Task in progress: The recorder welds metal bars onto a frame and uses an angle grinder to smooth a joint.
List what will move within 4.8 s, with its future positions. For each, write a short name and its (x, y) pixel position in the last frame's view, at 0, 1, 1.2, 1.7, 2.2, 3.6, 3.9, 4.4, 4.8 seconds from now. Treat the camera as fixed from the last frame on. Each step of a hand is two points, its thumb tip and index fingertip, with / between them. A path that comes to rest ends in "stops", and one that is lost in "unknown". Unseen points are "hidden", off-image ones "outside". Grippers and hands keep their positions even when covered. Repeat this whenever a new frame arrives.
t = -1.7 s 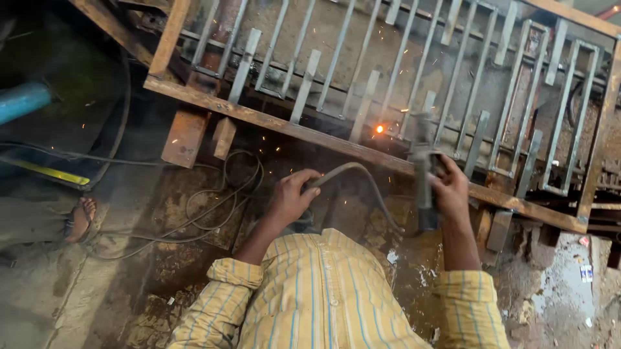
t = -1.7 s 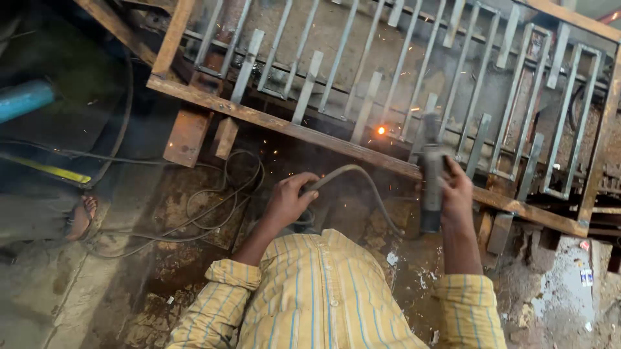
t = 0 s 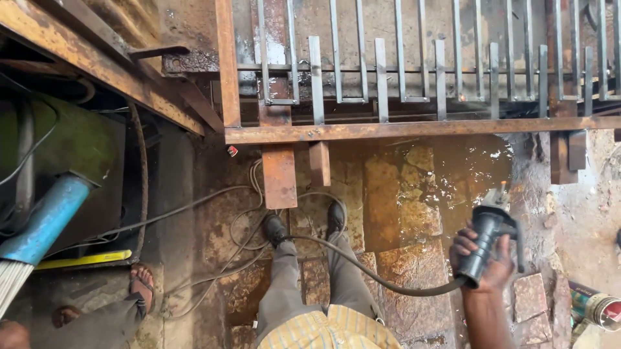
black and blue electrode holder: (487, 233) (474, 216) (484, 205) (534, 185) outside (465, 147) (470, 157) (464, 148) (514, 172)
grey welding cable: (354, 261) (374, 245) (381, 245) (417, 257) (457, 254) (428, 231) stops
long thin welding rod: hidden hidden (42, 339) (363, 198) (386, 237) (360, 222) stops
left hand: (40, 301)/(12, 304) (1, 231)/outside (51, 206)/(44, 200) (360, 236)/(364, 232) (393, 243)/(393, 250) (385, 228)/(367, 224) (385, 228)/(368, 226) stops
right hand: (508, 236)/(471, 223) (502, 227)/(480, 206) (513, 225)/(484, 195) (588, 216)/(540, 178) outside (450, 178)/(472, 138) (452, 181)/(476, 139) (449, 176)/(469, 135) (456, 173)/(477, 138)

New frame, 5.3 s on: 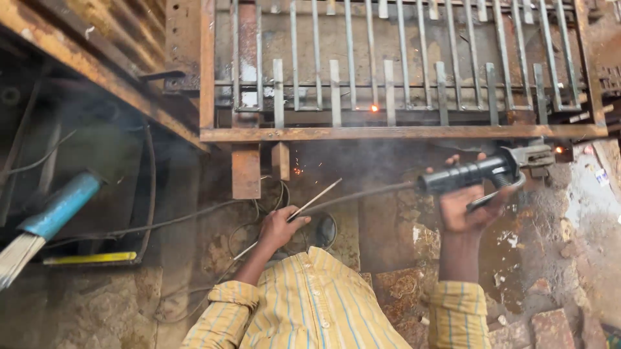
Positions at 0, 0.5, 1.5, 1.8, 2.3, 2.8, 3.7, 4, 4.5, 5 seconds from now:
black and blue electrode holder: (487, 168) (448, 217) (406, 233) (357, 217) (328, 187) (345, 195) (349, 196) (428, 211) (520, 253) (427, 231)
grey welding cable: (354, 195) (348, 222) (350, 232) (332, 219) (288, 245) (305, 220) (316, 210) (336, 239) (371, 239) (362, 241)
long thin welding rod: (289, 218) (291, 203) (367, 168) (328, 157) (220, 125) (243, 128) (277, 115) (501, 148) (440, 151) (404, 152)
left hand: (309, 218)/(297, 215) (308, 201)/(303, 196) (383, 182)/(380, 173) (339, 172)/(334, 164) (247, 131)/(231, 128) (288, 140)/(271, 134) (293, 157)/(279, 142) (326, 234)/(332, 239) (316, 229)/(293, 235) (330, 241)/(326, 234)
right hand: (509, 192)/(482, 156) (470, 242)/(430, 208) (420, 259)/(388, 225) (371, 234)/(343, 214) (335, 208)/(316, 198) (352, 226)/(334, 203) (348, 222)/(346, 203) (457, 240)/(420, 194) (522, 267)/(510, 246) (402, 246)/(419, 239)

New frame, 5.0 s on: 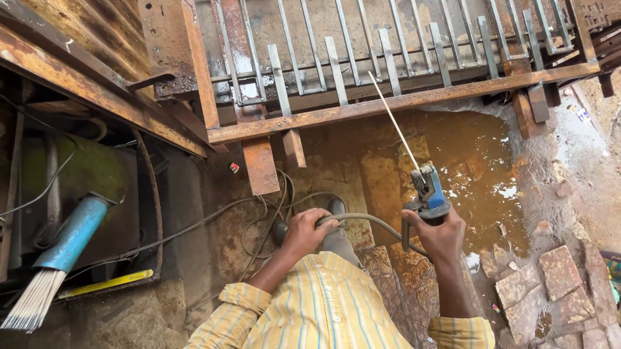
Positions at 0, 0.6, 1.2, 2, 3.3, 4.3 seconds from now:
black and blue electrode holder: (429, 196) (423, 191) (436, 202) (421, 183) (420, 180) (422, 175)
left hand: (335, 222)/(330, 217) (337, 225)/(333, 222) (328, 217)/(325, 214) (321, 219)/(316, 211) (327, 220)/(322, 213) (329, 219)/(324, 212)
right hand: (406, 215)/(422, 205) (403, 210)/(419, 206) (427, 198)/(431, 200) (400, 202)/(415, 196) (400, 197)/(411, 188) (400, 192)/(415, 185)

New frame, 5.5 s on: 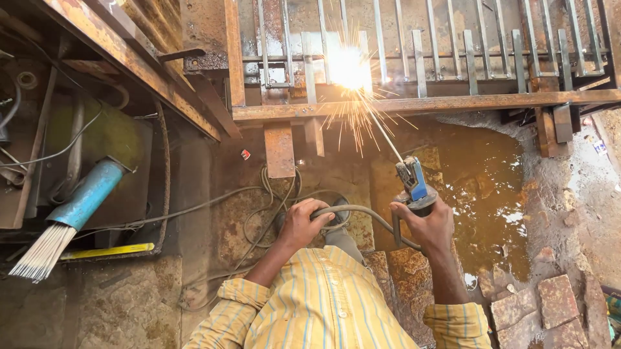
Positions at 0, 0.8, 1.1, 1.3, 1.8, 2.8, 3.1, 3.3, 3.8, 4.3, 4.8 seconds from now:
black and blue electrode holder: (415, 186) (414, 184) (413, 183) (412, 181) (403, 181) (396, 175) (397, 174) (399, 173) (397, 170) (376, 174) (374, 167)
grey welding cable: (361, 208) (360, 207) (359, 206) (357, 205) (352, 202) (348, 201) (347, 200) (347, 200) (346, 198) (337, 195) (333, 193)
long thin welding rod: (379, 124) (376, 122) (374, 122) (375, 122) (359, 117) (357, 123) (354, 119) (358, 120) (363, 124) (326, 120) (323, 117)
left hand: (331, 215)/(326, 208) (331, 214)/(327, 208) (331, 214)/(327, 208) (330, 213)/(326, 205) (324, 211)/(320, 205) (325, 211)/(319, 204) (324, 210)/(319, 204) (325, 210)/(320, 204) (323, 209)/(318, 202) (317, 207)/(310, 201) (316, 204)/(310, 197)
right hand: (394, 206)/(408, 197) (394, 204)/(407, 194) (393, 202)/(405, 193) (393, 201)/(404, 193) (384, 203)/(400, 192) (378, 197)/(390, 185) (379, 195)/(390, 185) (380, 195)/(391, 185) (379, 193)/(391, 183) (360, 200)/(377, 188) (357, 194)/(374, 183)

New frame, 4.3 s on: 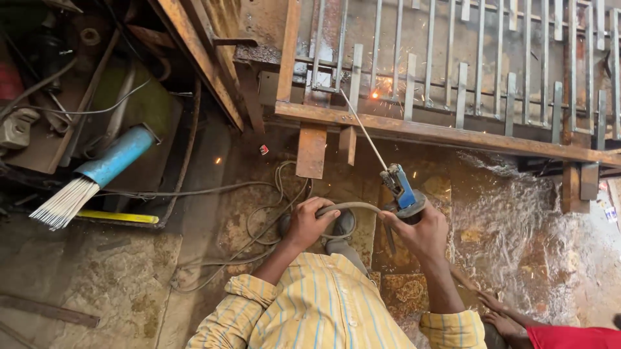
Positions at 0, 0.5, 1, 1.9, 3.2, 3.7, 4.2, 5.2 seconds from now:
black and blue electrode holder: (403, 192) (401, 185) (399, 183) (402, 181) (399, 175) (395, 174) (391, 168) (387, 167)
grey welding cable: (359, 205) (357, 202) (355, 200) (354, 195) (352, 196) (349, 192) (348, 190) (345, 190)
long thin welding rod: (364, 130) (361, 126) (362, 130) (362, 120) (363, 123) (352, 117) (348, 112) (346, 118)
left hand: (337, 212)/(331, 206) (337, 210)/(332, 202) (338, 208)/(333, 200) (338, 203)/(331, 192) (339, 205)/(333, 196) (333, 202)/(327, 194) stops
right hand: (383, 214)/(401, 206) (380, 208)/(398, 200) (378, 206)/(394, 192) (382, 204)/(399, 191) (378, 199)/(395, 188) (376, 197)/(396, 186) (372, 192)/(392, 181) (368, 191)/(385, 174)

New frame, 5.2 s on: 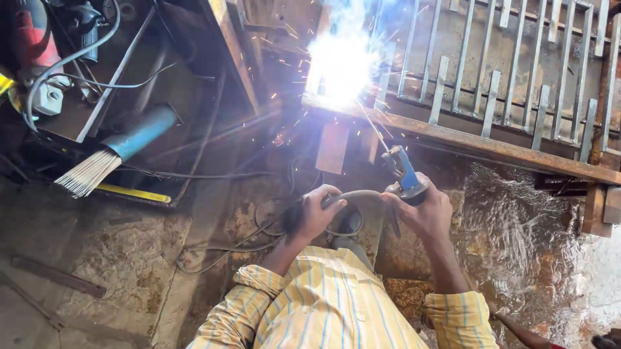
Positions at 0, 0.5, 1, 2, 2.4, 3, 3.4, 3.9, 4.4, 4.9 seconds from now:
black and blue electrode holder: (405, 174) (404, 173) (402, 170) (419, 170) (395, 176) (389, 166) (385, 164) (385, 162) (382, 160) (387, 157)
grey welding cable: (359, 193) (359, 192) (358, 191) (358, 190) (350, 191) (347, 188) (344, 186) stops
long thin welding rod: (370, 121) (369, 119) (370, 120) (378, 108) (347, 120) (341, 116) (342, 119) (340, 119) (341, 120) (340, 109)
left hand: (344, 202)/(338, 193) (344, 201)/(338, 193) (345, 199)/(338, 192) (335, 199)/(330, 193) (335, 200)/(330, 195) (334, 198)/(328, 192) (333, 197)/(327, 190) stops
right hand: (383, 197)/(402, 182) (384, 194)/(402, 181) (383, 192)/(402, 179) (398, 192)/(414, 185) (376, 203)/(393, 191) (372, 192)/(392, 184) (367, 190)/(380, 177) (368, 189)/(384, 174) (367, 187)/(381, 172) (370, 183)/(388, 175)

